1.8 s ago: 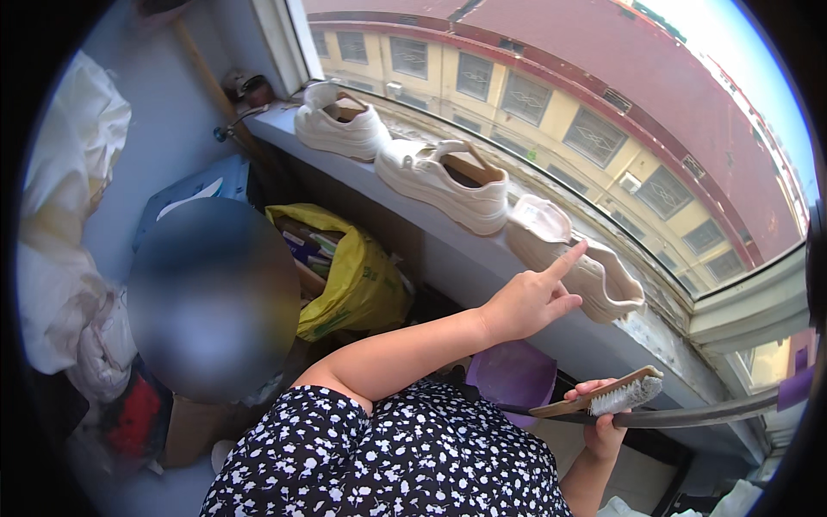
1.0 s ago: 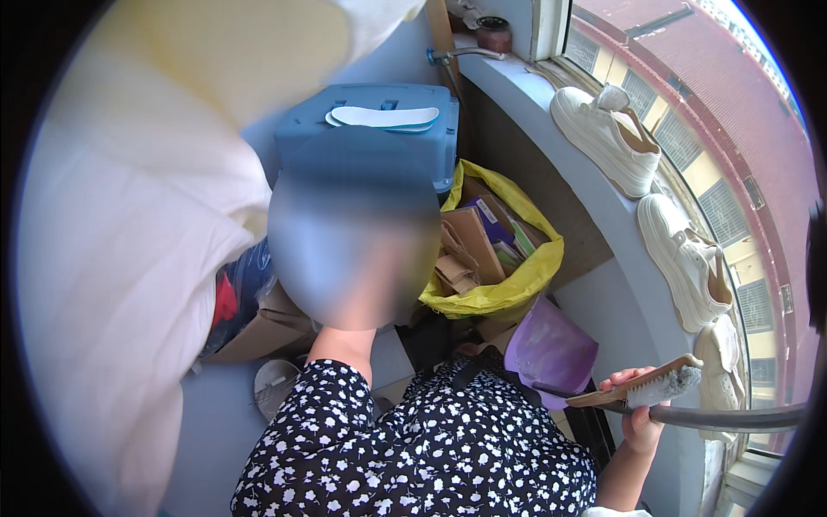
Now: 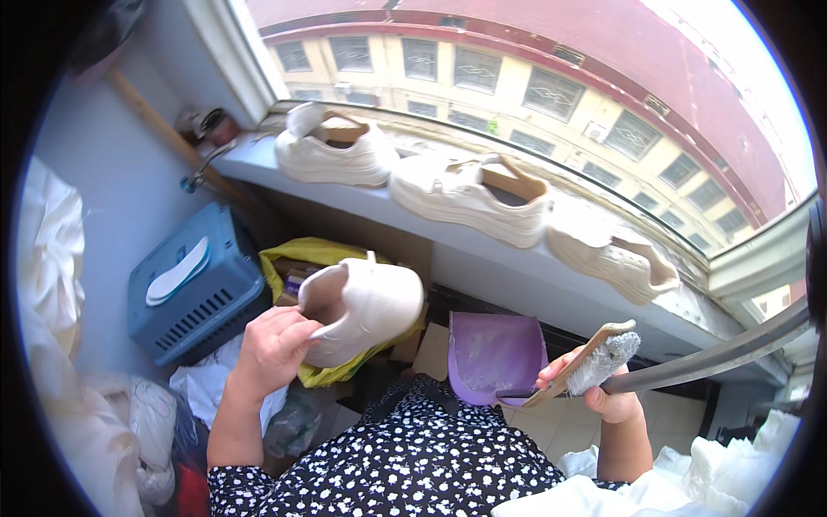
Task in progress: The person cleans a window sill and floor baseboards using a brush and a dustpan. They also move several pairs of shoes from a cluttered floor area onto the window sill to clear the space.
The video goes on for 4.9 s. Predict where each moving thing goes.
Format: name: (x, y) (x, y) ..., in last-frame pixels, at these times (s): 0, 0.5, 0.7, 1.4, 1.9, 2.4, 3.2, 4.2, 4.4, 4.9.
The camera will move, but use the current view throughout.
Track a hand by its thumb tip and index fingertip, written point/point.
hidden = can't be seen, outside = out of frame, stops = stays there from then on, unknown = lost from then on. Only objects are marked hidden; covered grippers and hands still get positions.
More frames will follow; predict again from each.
wooden scrub brush: (588, 361) (708, 408) (713, 418) (705, 394) (653, 353) (572, 297) (569, 300) (605, 321) (625, 336) (655, 360)
purple long-handled dustpan: (496, 358) (661, 390) (680, 395) (662, 384) (579, 353) (463, 300) (476, 302) (510, 305) (540, 315) (583, 348)
white chunky sneaker: (335, 150) (335, 150) (335, 150) (335, 150) (335, 150) (318, 146) (270, 137) (276, 141) stops
white chunky sneaker: (472, 198) (472, 198) (472, 198) (472, 198) (472, 198) (472, 198) (472, 198) (408, 170) (398, 170) (398, 170)
beige sneaker: (362, 308) (711, 290) (726, 301) (683, 280) (687, 289) stops
left hand: (316, 339)/(317, 331) (735, 331)/(746, 326) (743, 323)/(751, 320) (705, 310)/(725, 300) (424, 148)/(440, 117) (302, 155)/(302, 154) (316, 160)/(322, 115) (406, 180)/(413, 168) (514, 233)/(543, 204) (599, 269)/(618, 253)
right hand: (592, 397)/(565, 357) (703, 432)/(696, 400) (707, 440)/(703, 410) (704, 416)/(696, 387) (660, 371)/(640, 345) (579, 322)/(554, 290) (577, 327)/(553, 296) (610, 352)/(587, 311) (625, 368)/(607, 327) (656, 389)/(641, 350)

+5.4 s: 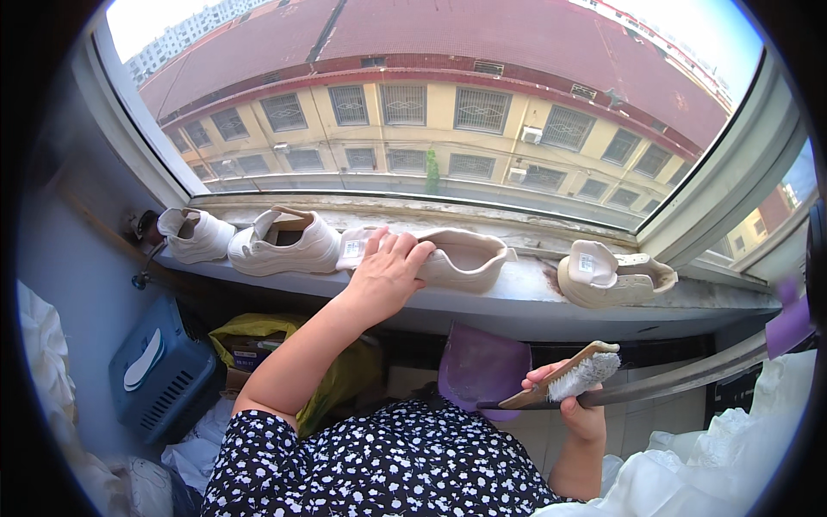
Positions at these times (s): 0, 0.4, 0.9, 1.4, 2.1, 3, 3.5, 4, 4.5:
wooden scrub brush: (569, 375) (603, 390) (612, 393) (586, 370) (434, 350) (348, 328) (386, 341) (402, 343) (397, 343)
purple long-handled dustpan: (485, 371) (537, 382) (567, 387) (511, 375) (372, 394) (305, 355) (331, 356) (343, 352) (342, 344)
beige sneaker: (615, 277) (615, 277) (597, 278) (574, 268) (561, 271) stops
white and blue insole: (143, 359) (143, 359) (143, 359) (143, 359) (143, 359) (140, 344) (180, 207) (231, 204) (245, 205)
white and blue insole: (146, 364) (146, 364) (146, 364) (146, 364) (146, 364) (141, 350) (171, 216) (224, 209) (233, 209)
left hand: (422, 282)/(435, 248) (593, 310)/(624, 276) (598, 293)/(606, 279) (560, 282)/(577, 261) (362, 330)/(364, 326) (159, 330)/(156, 319) (227, 217)/(217, 211) (269, 213)/(269, 208) (259, 210)/(263, 186)
right hand: (569, 406)/(550, 367) (600, 418)/(585, 382) (610, 417)/(597, 383) (588, 396)/(568, 364) (442, 373)/(426, 346) (351, 350)/(342, 332) (388, 365)/(375, 342) (399, 367)/(390, 342) (396, 366)/(386, 341)

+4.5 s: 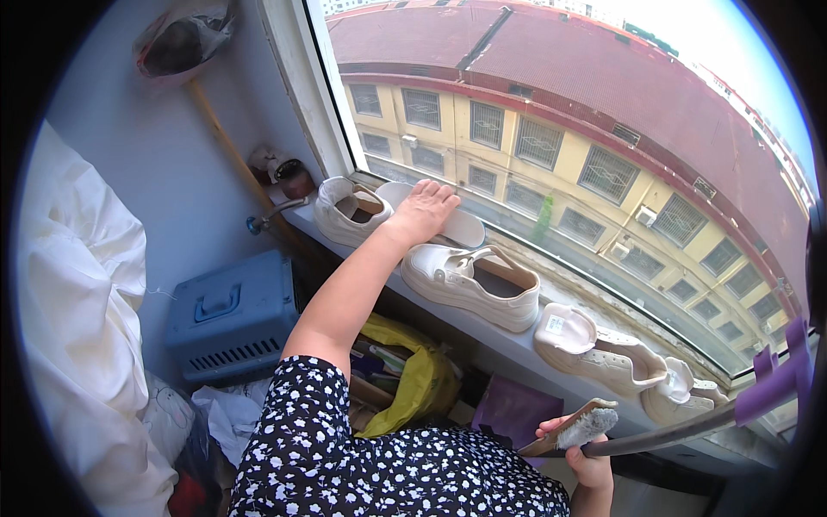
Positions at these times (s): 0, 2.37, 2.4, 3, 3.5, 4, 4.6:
wooden scrub brush: (574, 429) (593, 442) (592, 444) (475, 478) outside outside outside
purple long-handled dustpan: (518, 412) (529, 445) (526, 449) (511, 504) outside outside (475, 515)
white and blue insole: (437, 216) (592, 311) (592, 311) hidden hidden hidden hidden
white and blue insole: (429, 217) (454, 246) (454, 246) hidden hidden hidden hidden
left hand: (442, 223)/(457, 201) (588, 464)/(605, 430) (589, 464)/(604, 432) (475, 471)/(480, 468) outside outside outside
right hand: (569, 451)/(559, 422) (589, 464)/(577, 429) (591, 467)/(578, 431) (559, 482)/(554, 477) outside outside (519, 502)/(524, 499)

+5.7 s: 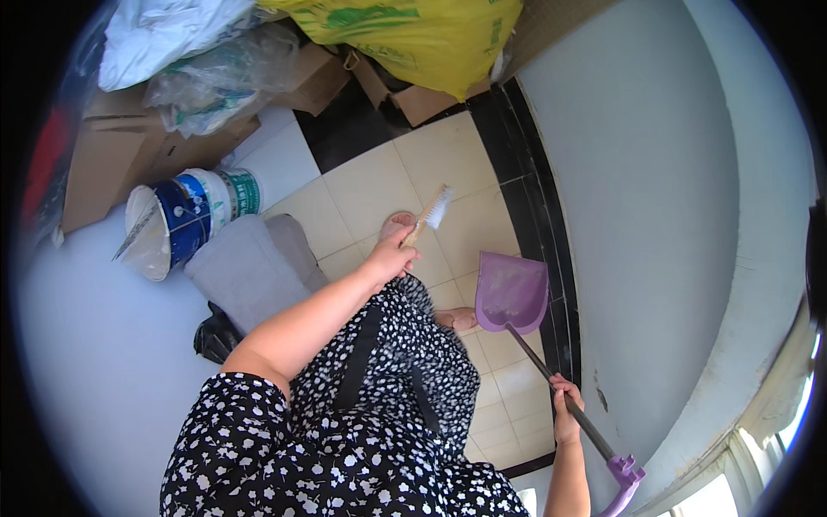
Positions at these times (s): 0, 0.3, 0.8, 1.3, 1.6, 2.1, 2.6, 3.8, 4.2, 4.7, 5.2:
wooden scrub brush: (425, 221) (452, 201) (464, 151) (457, 113) (488, 116) (510, 117) (488, 103) (457, 102) (497, 110) (513, 140) (527, 195)
purple long-handled dustpan: (512, 292) (516, 282) (525, 290) (528, 288) (531, 285) stops
left hand: (417, 254)/(413, 227) (438, 230)/(440, 207) (454, 171)/(452, 151) (453, 144)/(452, 122) (473, 136)/(479, 115) (493, 143)/(501, 118) (478, 128)/(487, 105) (454, 132)/(455, 108) (486, 134)/(491, 111) (491, 156)/(504, 135) (504, 200)/(519, 180)
right hand: (557, 389)/(555, 387) (564, 380)/(559, 379) (584, 389)/(575, 391) (572, 414)/(563, 408) (563, 412)/(554, 406) (551, 391)/(549, 386) (505, 341)/(518, 338) (513, 260)/(524, 245) stops

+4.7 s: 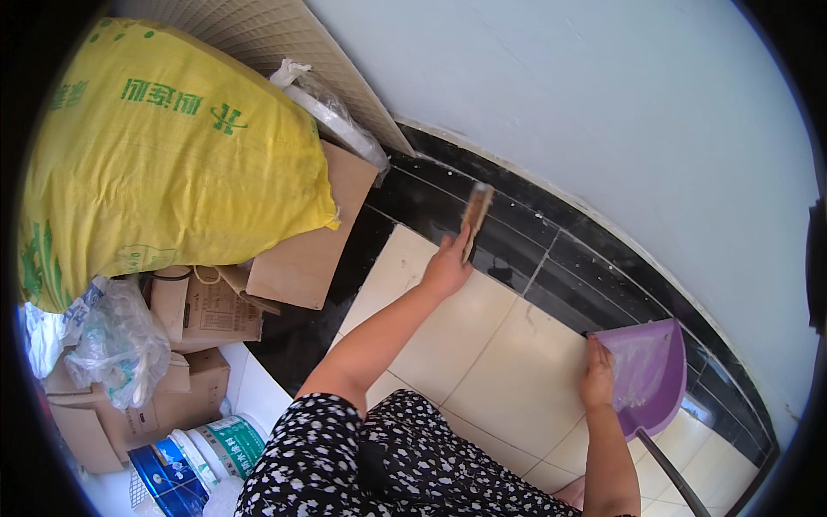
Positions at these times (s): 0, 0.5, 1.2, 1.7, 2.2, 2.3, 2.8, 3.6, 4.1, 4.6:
wooden scrub brush: (474, 218) (549, 272) (576, 253) (534, 230) (436, 156) (490, 186) (406, 193) (392, 179) (415, 188) (565, 277)
left hand: (466, 262)/(460, 222) (526, 305)/(523, 262) (569, 302)/(549, 258) (532, 278)/(513, 236) (472, 199)/(439, 168) (511, 238)/(482, 197) (420, 227)/(398, 200) (397, 212)/(381, 184) (414, 231)/(403, 199) (537, 314)/(543, 276)

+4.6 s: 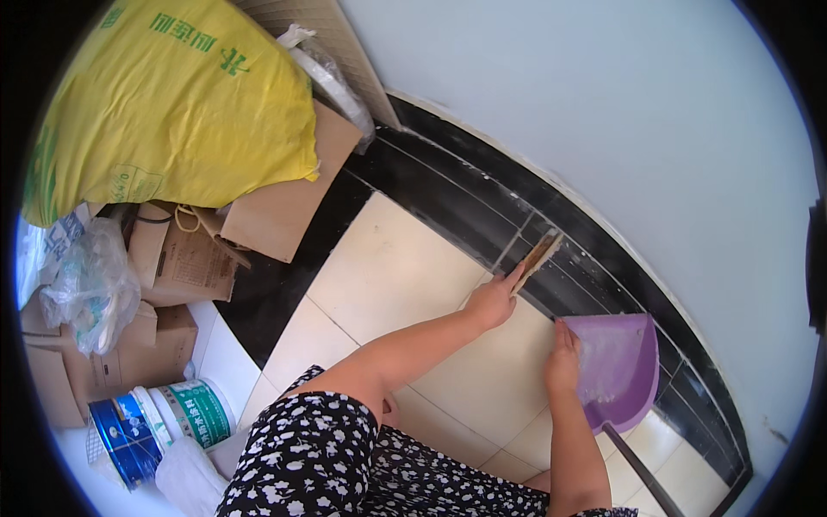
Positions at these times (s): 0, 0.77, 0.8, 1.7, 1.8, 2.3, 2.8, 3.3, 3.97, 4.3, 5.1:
wooden scrub brush: (536, 260) (564, 266) (551, 260) (467, 222) (486, 220) (462, 212) (534, 254) (498, 222) (498, 225) (456, 202) (474, 212)
purple long-handled dustpan: (612, 370) (637, 420) (637, 419) (625, 420) (628, 421) stops
left hand: (505, 294)/(514, 256) (540, 310)/(546, 274) (529, 303)/(534, 267) (476, 255)/(459, 223) (495, 255)/(478, 223) (465, 251)/(459, 224) (512, 286)/(518, 254) (493, 265)/(495, 235) (483, 263)/(491, 229) (460, 239)/(450, 205) (473, 249)/(463, 217)
right hand: (558, 350)/(560, 320) (599, 420)/(622, 389) (599, 429)/(624, 396) (572, 454)/(590, 418) (577, 453)/(594, 418) (584, 447)/(602, 414) stops

